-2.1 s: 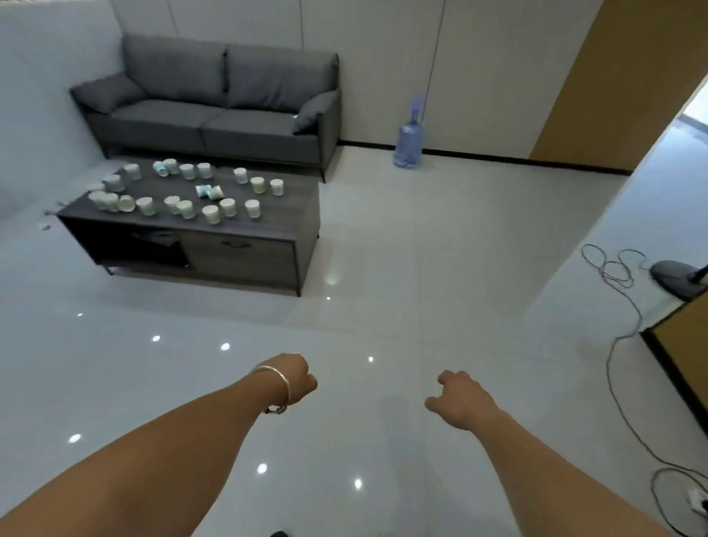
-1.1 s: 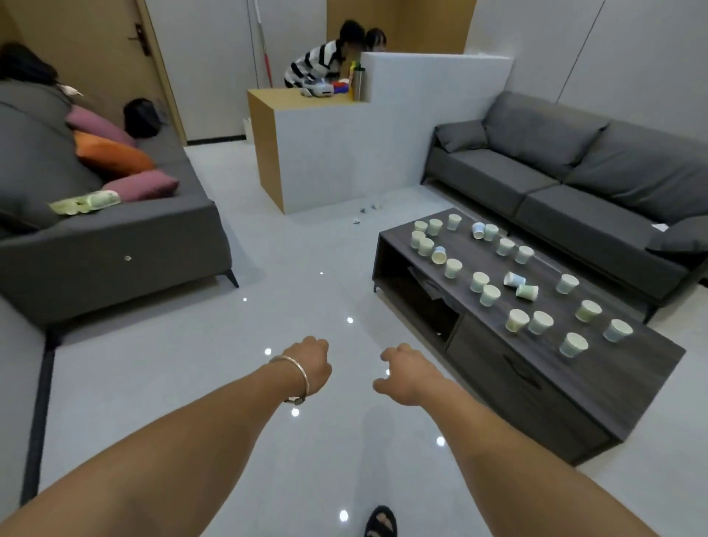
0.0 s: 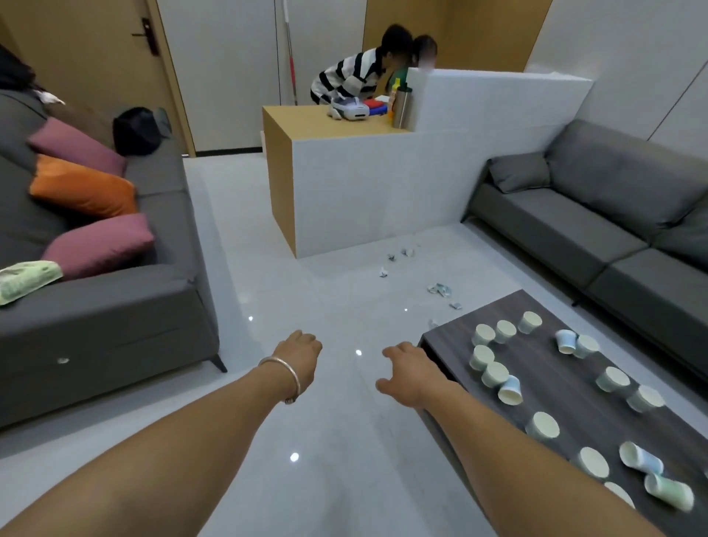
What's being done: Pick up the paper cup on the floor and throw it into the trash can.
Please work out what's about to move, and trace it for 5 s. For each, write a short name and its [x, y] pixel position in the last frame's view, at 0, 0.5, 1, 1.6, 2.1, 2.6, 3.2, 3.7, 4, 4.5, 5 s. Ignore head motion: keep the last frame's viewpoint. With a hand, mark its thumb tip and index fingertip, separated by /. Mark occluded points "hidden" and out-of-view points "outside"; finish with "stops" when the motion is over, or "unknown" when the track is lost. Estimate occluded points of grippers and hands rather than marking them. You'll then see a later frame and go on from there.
crumpled green and white paper cup: [433, 323] [433, 323] [433, 323] [433, 323] [433, 323] [433, 323] [423, 294] [414, 262] [411, 273] [421, 286] [446, 241]
crushed blue and white paper cup: [445, 291] [445, 291] [445, 291] [445, 291] [445, 291] [445, 291] [445, 291] [445, 291] [445, 291] [443, 293] [463, 252]
left hand: [296, 359]/[314, 345] [325, 251]/[335, 244] [347, 199]/[356, 197] [388, 185]/[395, 186] [412, 233]/[417, 237] [422, 294]/[426, 298] [428, 288]/[423, 289] [417, 258]/[413, 257] [413, 267]/[411, 269] [424, 282]/[421, 282] [448, 239]/[445, 236]
right hand: [378, 379]/[385, 347] [385, 259]/[389, 244] [388, 208]/[395, 201] [421, 200]/[428, 198] [436, 244]/[443, 247] [432, 313]/[441, 314] [419, 293]/[427, 290] [427, 271]/[433, 269] [437, 282]/[445, 279] [439, 294]/[448, 290] [457, 250]/[469, 251]

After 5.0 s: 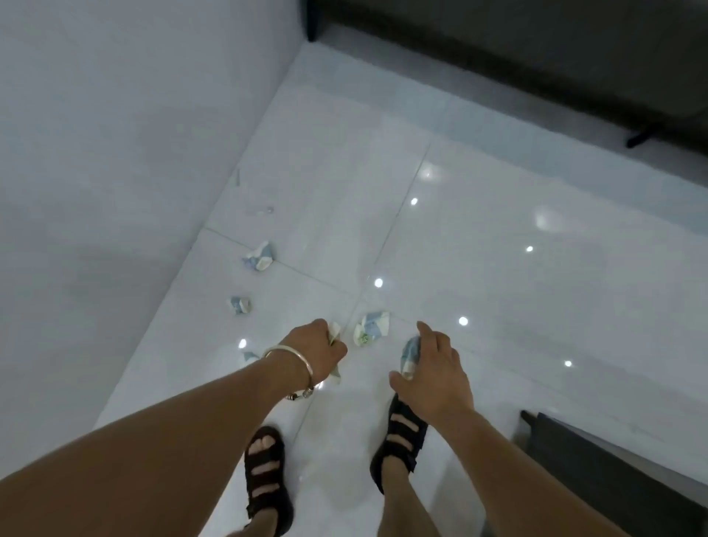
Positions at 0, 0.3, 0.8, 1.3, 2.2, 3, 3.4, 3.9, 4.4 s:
crumpled green and white paper cup: [335, 345] [361, 389] hidden hidden hidden hidden hidden hidden hidden
crushed blue and white paper cup: [410, 355] [452, 407] hidden hidden hidden hidden hidden hidden hidden
left hand: [339, 339]/[325, 343] [369, 403]/[341, 391] unknown
right hand: [391, 369]/[421, 319] [413, 451]/[483, 351] unknown

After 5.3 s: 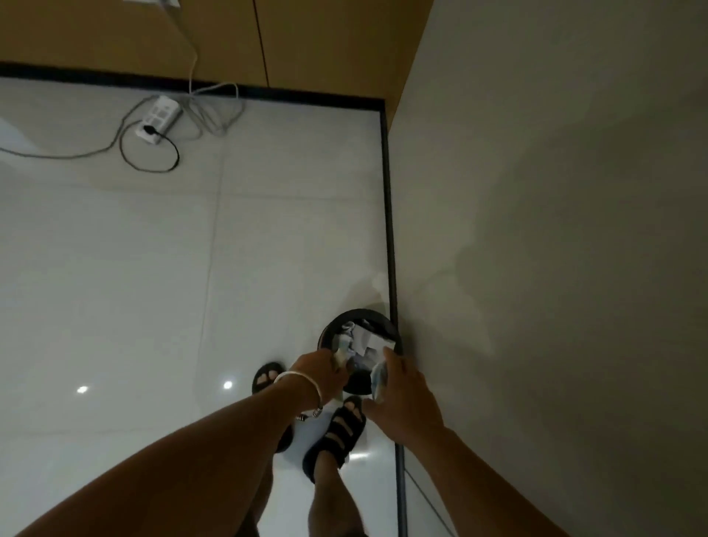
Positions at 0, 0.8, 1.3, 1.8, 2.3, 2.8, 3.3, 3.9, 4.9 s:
crumpled green and white paper cup: [341, 354] [352, 335] [352, 335] hidden hidden hidden hidden hidden hidden
crushed blue and white paper cup: [378, 379] [348, 354] [348, 354] hidden hidden hidden hidden hidden hidden
left hand: [347, 362]/[334, 373] [336, 321]/[327, 302] [218, 296]/[197, 269] outside unknown
right hand: [359, 397]/[386, 342] [346, 345]/[371, 312] [262, 299]/[286, 238] outside unknown

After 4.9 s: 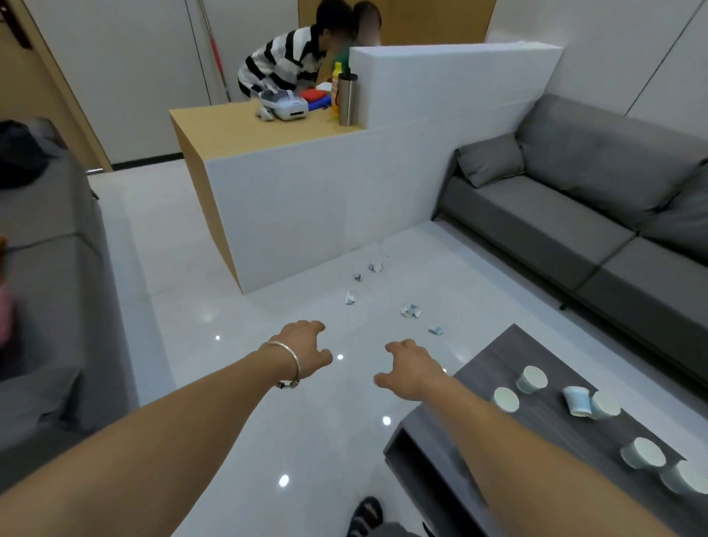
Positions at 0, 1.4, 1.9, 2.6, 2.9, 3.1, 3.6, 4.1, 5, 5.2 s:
small flattened blue and white paper cup: [436, 330] [436, 330] [436, 330] [414, 314] [410, 293] [397, 294] [393, 296] [431, 231] [484, 193] [487, 217]
crumpled blue patterned paper cup: [415, 310] [415, 310] [415, 310] [415, 310] [415, 310] [415, 310] [413, 309] [444, 248] [489, 208] [486, 234]
left hand: [328, 351]/[320, 324] [429, 228]/[426, 226] [417, 293]/[411, 292] [416, 308]/[411, 310] [412, 295]/[409, 293] [400, 296]/[395, 293] [395, 297]/[392, 295] [433, 233]/[431, 230] [480, 195]/[483, 193] [483, 217]/[487, 217]
right hand: [375, 376]/[389, 343] [451, 244]/[460, 244] [435, 308]/[442, 304] [413, 317]/[417, 312] [409, 298]/[413, 292] [414, 308]/[419, 296] [414, 312]/[416, 305] [441, 248]/[446, 243] [480, 205]/[499, 207] [474, 229]/[495, 236]

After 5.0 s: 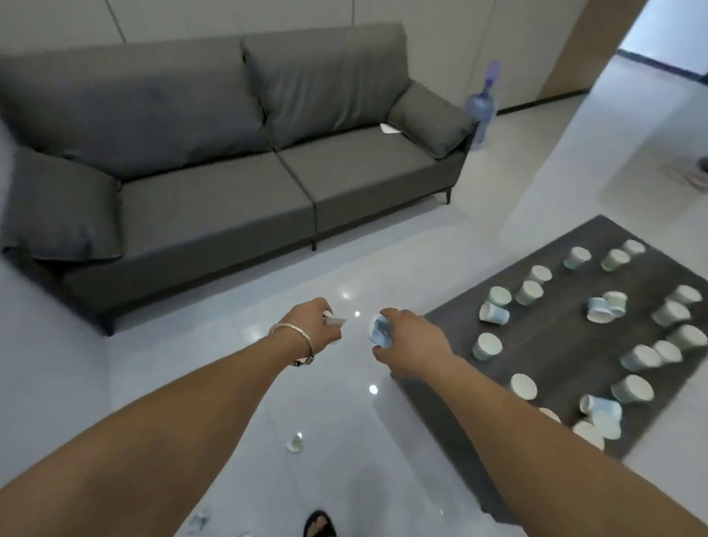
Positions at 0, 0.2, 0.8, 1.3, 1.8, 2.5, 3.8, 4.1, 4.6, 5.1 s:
small flattened blue and white paper cup: [333, 320] [445, 357] outside outside outside outside outside outside outside outside
crumpled blue patterned paper cup: [381, 331] [501, 383] outside outside outside outside outside outside outside outside
left hand: [339, 330]/[330, 320] [448, 368]/[441, 357] outside outside outside outside outside outside outside outside
right hand: [377, 345]/[380, 315] [495, 401]/[507, 370] outside outside outside outside outside outside outside outside

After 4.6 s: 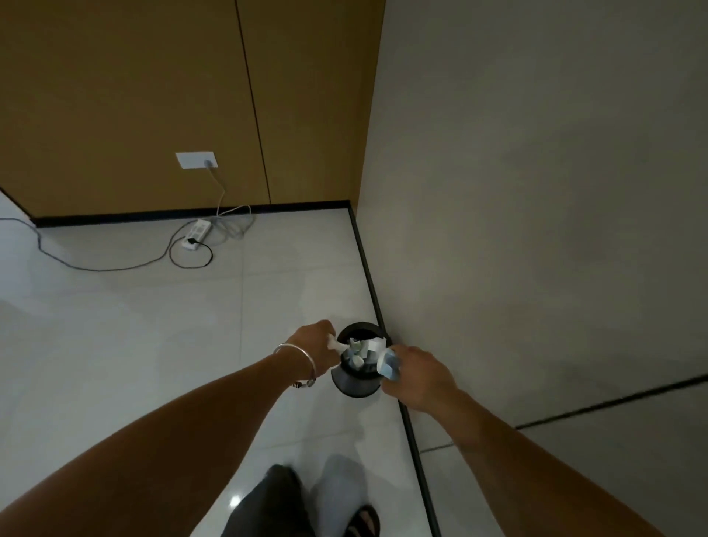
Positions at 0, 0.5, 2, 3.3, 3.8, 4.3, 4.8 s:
small flattened blue and white paper cup: [336, 345] [345, 315] hidden hidden hidden hidden hidden
crumpled blue patterned paper cup: [388, 363] [370, 328] hidden hidden hidden hidden hidden
left hand: [338, 353]/[332, 338] [345, 316]/[342, 310] [218, 297]/[188, 285] unknown
right hand: [382, 380]/[389, 351] [364, 332]/[371, 324] [254, 272]/[253, 243] unknown

